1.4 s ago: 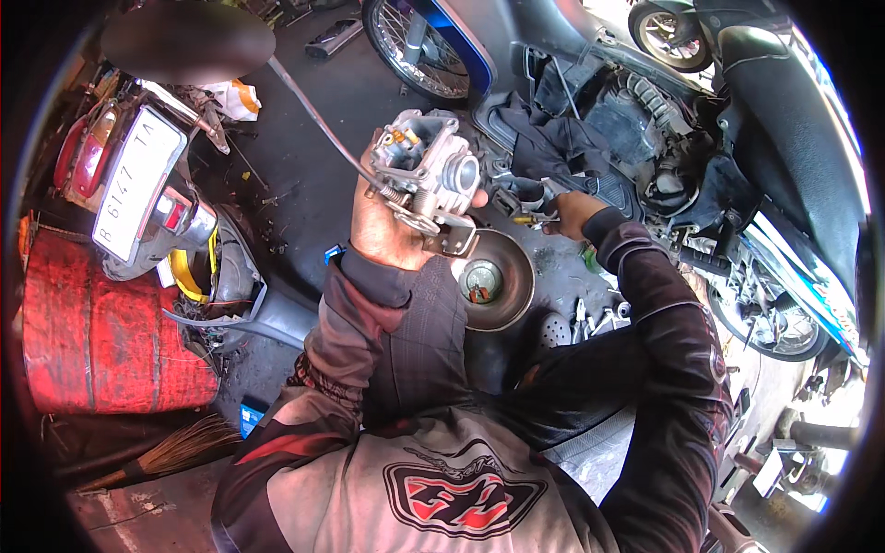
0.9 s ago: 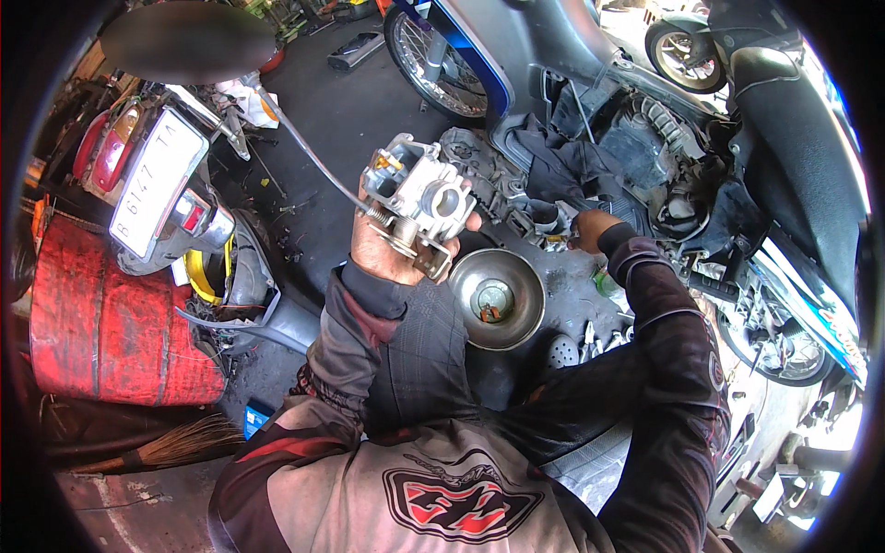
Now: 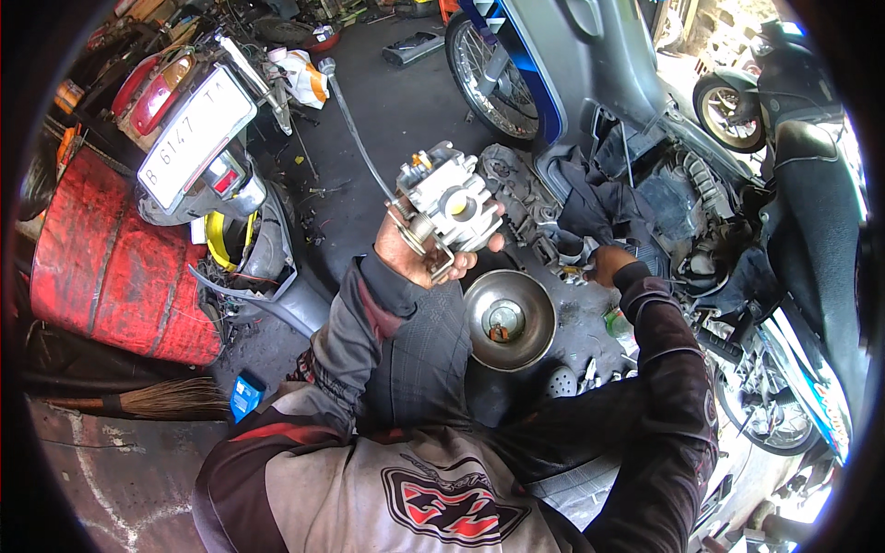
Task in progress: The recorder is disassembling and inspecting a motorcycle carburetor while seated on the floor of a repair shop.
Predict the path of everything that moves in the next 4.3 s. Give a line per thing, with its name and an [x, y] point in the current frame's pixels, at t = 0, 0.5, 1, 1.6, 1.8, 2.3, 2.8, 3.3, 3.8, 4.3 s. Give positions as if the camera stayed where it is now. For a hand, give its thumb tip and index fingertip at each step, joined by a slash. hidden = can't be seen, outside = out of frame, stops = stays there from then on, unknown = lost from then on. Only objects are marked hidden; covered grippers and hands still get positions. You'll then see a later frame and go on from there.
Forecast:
silver carburetor with cable: [445, 207] [437, 196] [441, 203] [448, 205] [448, 204] [440, 215] [394, 217] [337, 224] [308, 242] [285, 251]
long yellow-handled screwdriver: [586, 272] [589, 273] [590, 273] [592, 273] [592, 275] [593, 279] [545, 235] [463, 96] [404, 46] [468, 123]
small cardboard box: hidden hidden hidden hidden hidden hidden hidden [249, 17] [288, 40] [351, 119]
left hand: [411, 166]/[485, 180] [403, 175]/[495, 207] [409, 171]/[490, 199] [411, 167]/[475, 177] [413, 165]/[471, 170] [399, 172]/[449, 162] [347, 179]/[416, 173] [293, 211]/[346, 183] [260, 240]/[311, 205] [244, 261]/[317, 216]
right hand: [586, 278]/[595, 268] [589, 280]/[598, 267] [591, 280]/[600, 269] [592, 281]/[601, 268] [588, 282]/[600, 270] [588, 285]/[596, 272] [537, 244]/[549, 243] [434, 97]/[459, 115] [343, 10]/[380, 37] [424, 74]/[416, 65]

